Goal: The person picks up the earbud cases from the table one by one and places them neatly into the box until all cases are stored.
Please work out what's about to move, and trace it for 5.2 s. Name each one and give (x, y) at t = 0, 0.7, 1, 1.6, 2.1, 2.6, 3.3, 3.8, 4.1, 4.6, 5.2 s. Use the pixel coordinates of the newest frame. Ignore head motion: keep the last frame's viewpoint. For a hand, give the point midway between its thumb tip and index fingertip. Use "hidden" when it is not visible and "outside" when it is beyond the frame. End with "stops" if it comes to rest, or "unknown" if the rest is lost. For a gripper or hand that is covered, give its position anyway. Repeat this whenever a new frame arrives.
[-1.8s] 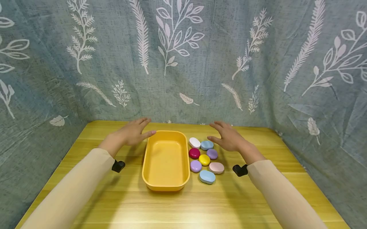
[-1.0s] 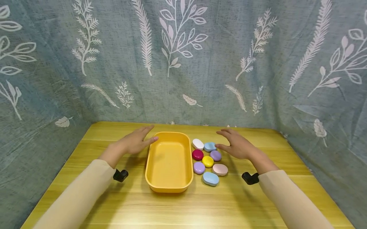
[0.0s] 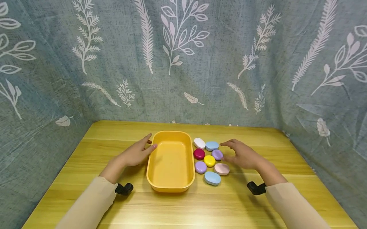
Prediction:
pink oval earbud case: (222, 169) (222, 169) (222, 169) (221, 167) (221, 167) (222, 165) (219, 161) (214, 157) (211, 156) (205, 153) (198, 153)
right hand: (224, 150) (223, 163) (222, 165) (220, 166) (220, 166) (222, 163) (219, 159) (214, 156) (211, 155) (206, 153) (199, 153)

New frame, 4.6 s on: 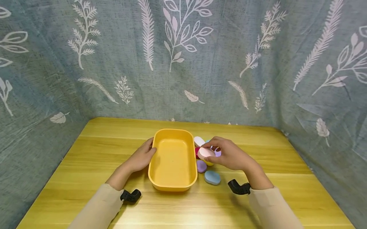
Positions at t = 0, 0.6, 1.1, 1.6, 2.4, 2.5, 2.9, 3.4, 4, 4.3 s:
pink oval earbud case: (206, 153) (200, 153) (195, 154) (190, 156) (185, 159) (185, 160) (183, 164) (182, 166) (180, 169) (180, 170)
right hand: (207, 153) (201, 153) (195, 155) (191, 156) (185, 159) (185, 159) (183, 163) (181, 165) (181, 168) (181, 169)

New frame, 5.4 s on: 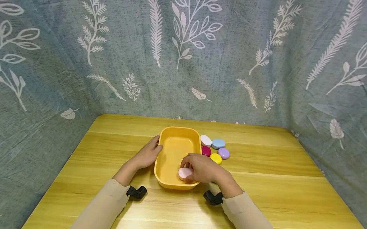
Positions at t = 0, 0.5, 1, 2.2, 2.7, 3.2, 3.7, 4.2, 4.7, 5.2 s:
right hand: (188, 172) (188, 171) (190, 165) (202, 152) (210, 148) (217, 146) (221, 147) (223, 150) (223, 152) (223, 153)

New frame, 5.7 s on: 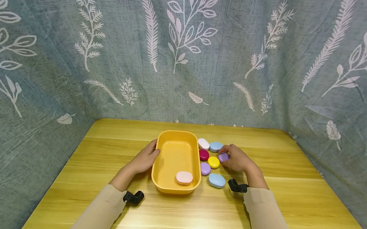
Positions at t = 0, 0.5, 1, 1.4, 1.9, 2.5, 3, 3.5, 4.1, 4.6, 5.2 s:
round purple earbud case: (224, 157) (224, 157) (225, 156) (223, 154) (220, 152) (216, 150) (212, 150) (208, 150) (203, 149) (199, 151) (193, 153)
right hand: (223, 157) (223, 157) (224, 154) (223, 152) (219, 151) (216, 150) (212, 149) (207, 149) (203, 149) (199, 151) (193, 153)

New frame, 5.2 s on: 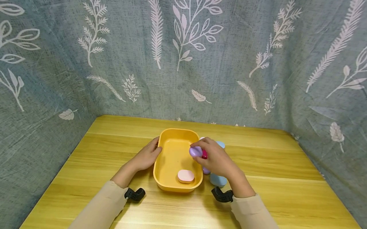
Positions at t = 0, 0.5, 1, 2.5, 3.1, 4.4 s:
round purple earbud case: (196, 151) (193, 152) (191, 155) (188, 160) stops
right hand: (196, 151) (194, 153) (192, 155) (189, 159) stops

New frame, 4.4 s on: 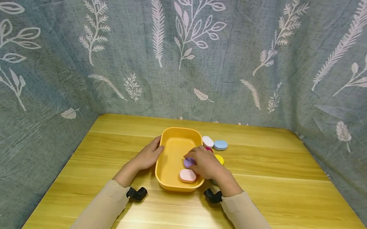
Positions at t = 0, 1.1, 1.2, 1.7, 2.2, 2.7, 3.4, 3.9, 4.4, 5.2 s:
right hand: (190, 161) (191, 156) (191, 155) (195, 148) (198, 146) (204, 144) (210, 145) (213, 149) (215, 154) (216, 159)

